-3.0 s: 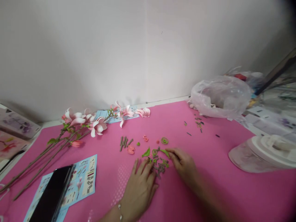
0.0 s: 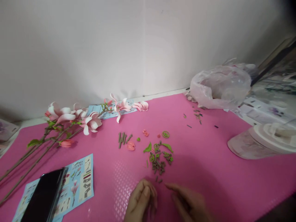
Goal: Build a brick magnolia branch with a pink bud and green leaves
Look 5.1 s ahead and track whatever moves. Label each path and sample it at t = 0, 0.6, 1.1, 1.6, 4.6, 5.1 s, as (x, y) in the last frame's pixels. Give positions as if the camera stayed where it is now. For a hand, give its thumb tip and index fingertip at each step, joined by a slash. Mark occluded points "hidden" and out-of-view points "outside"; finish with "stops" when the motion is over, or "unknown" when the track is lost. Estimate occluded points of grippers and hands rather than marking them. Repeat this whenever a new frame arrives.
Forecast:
left hand: (151, 187)/(154, 198) (142, 181)/(140, 195) (142, 181)/(140, 196) (143, 182)/(142, 197) unknown

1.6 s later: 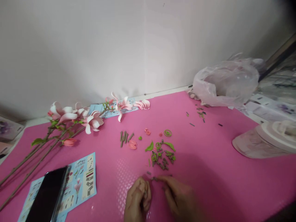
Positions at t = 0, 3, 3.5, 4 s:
right hand: (167, 185)/(157, 180) (181, 174)/(172, 173) (179, 174)/(172, 174) (184, 165)/(179, 156)

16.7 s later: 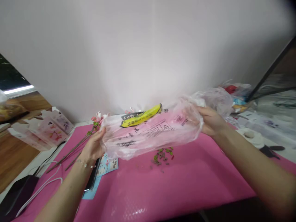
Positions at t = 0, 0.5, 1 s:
translucent plastic bag with yellow print: (150, 128) (154, 129) (143, 131)
left hand: (109, 129)/(113, 128) (115, 152)/(124, 132) (118, 146)/(113, 144)
right hand: (189, 106)/(183, 100) (191, 107)/(192, 108) (176, 139)/(176, 135)

